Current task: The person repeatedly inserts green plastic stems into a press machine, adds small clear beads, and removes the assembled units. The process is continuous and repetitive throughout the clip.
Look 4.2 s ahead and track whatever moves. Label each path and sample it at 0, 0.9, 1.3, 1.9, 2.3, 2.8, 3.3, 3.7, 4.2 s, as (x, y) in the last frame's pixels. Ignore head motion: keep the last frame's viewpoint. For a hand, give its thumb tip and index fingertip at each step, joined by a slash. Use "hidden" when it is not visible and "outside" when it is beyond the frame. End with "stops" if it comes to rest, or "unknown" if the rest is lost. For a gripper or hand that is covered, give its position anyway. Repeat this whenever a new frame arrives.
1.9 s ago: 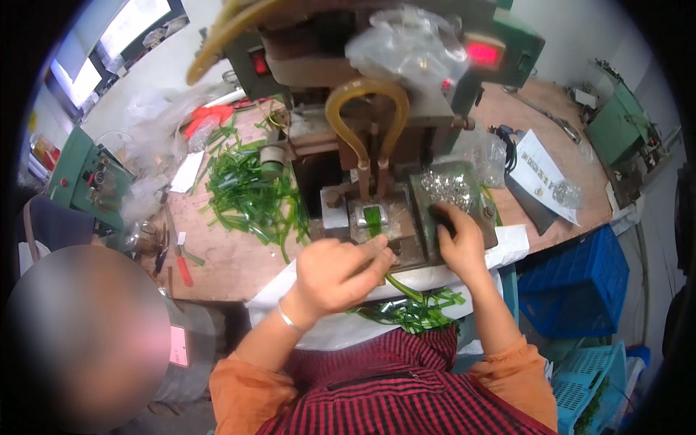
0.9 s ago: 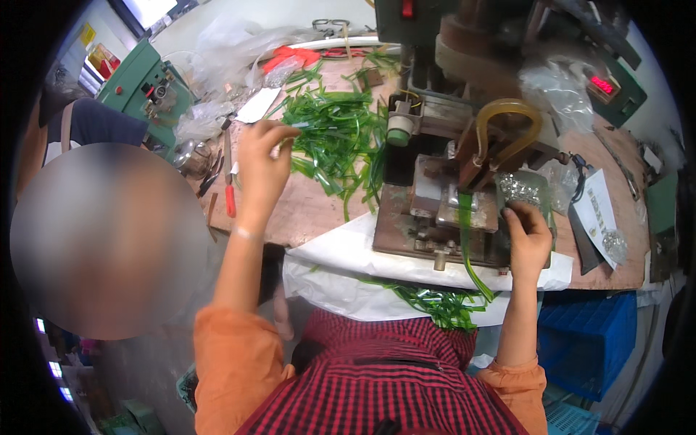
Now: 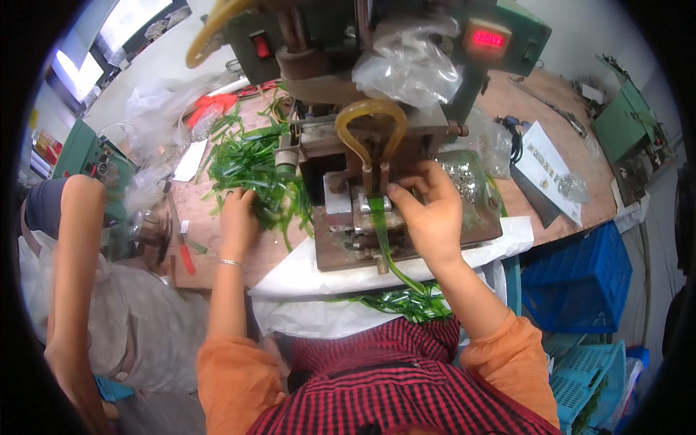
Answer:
green plastic stem: hidden hidden hidden hidden hidden (255, 205) (386, 267) (385, 265) (387, 252)
left hand: (245, 208)/(251, 199) (389, 247)/(382, 247) (389, 248)/(386, 244) (242, 177)/(242, 168) (251, 214)/(249, 198) (260, 205)/(264, 204) (382, 246)/(388, 244) (386, 247)/(388, 243) (204, 236)/(204, 228)
right hand: (390, 188)/(399, 169) (467, 204)/(458, 190) (457, 212)/(460, 207) (443, 185)/(442, 178) (484, 241)/(486, 231) (388, 190)/(401, 166) (452, 182)/(465, 145) (486, 223)/(488, 214) (464, 192)/(465, 182)

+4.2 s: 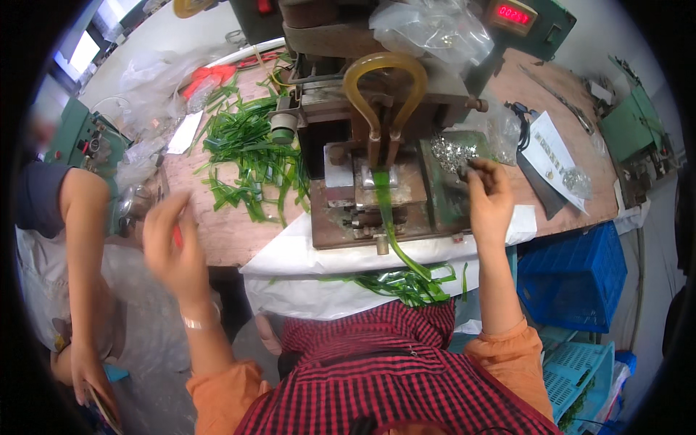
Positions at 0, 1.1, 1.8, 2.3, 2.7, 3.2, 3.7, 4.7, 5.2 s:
green plastic stem: hidden (235, 181) (393, 247) (389, 233) (389, 233) (389, 233) hidden hidden hidden
green plastic stem: hidden hidden hidden hidden hidden hidden (228, 185) (409, 238) (423, 213)
left hand: (192, 212)/(192, 204) (244, 177)/(248, 172) (396, 227)/(393, 225) (237, 251)/(228, 241) (206, 175)/(198, 183) (240, 168)/(238, 166) (249, 188)/(243, 180) (390, 246)/(396, 234) (268, 215)/(267, 212)
right hand: (470, 173)/(471, 163) (393, 164)/(407, 137) (482, 185)/(487, 168) (465, 185)/(469, 178) (467, 186)/(467, 180) (445, 187)/(455, 160) (386, 165)/(404, 130) (468, 192)/(470, 184) (456, 171)/(455, 161)

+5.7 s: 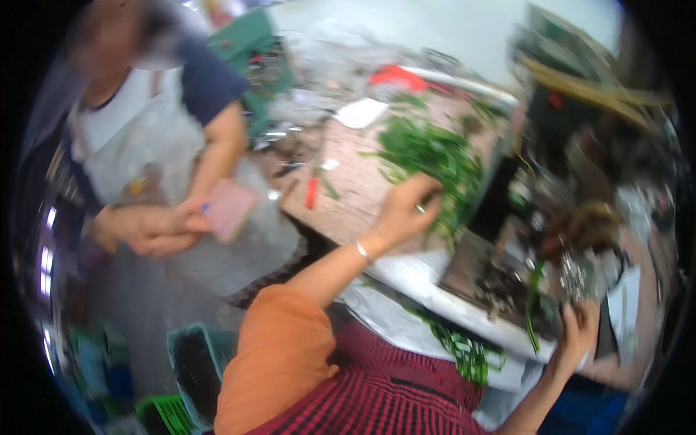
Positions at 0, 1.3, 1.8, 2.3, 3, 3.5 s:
green plastic stem: (425, 204) (502, 182) (496, 277) (515, 321) (526, 306) (526, 306)
left hand: (436, 202)/(434, 192) (508, 183)/(500, 179) (517, 266)/(517, 262) (521, 298)/(524, 300) (425, 192)/(432, 190) (436, 190)/(435, 184)
right hand: (567, 308)/(574, 298) (538, 253)/(558, 238) (543, 275)/(565, 241) (572, 299)/(578, 290) (565, 285)/(570, 280) (567, 326)/(573, 318)

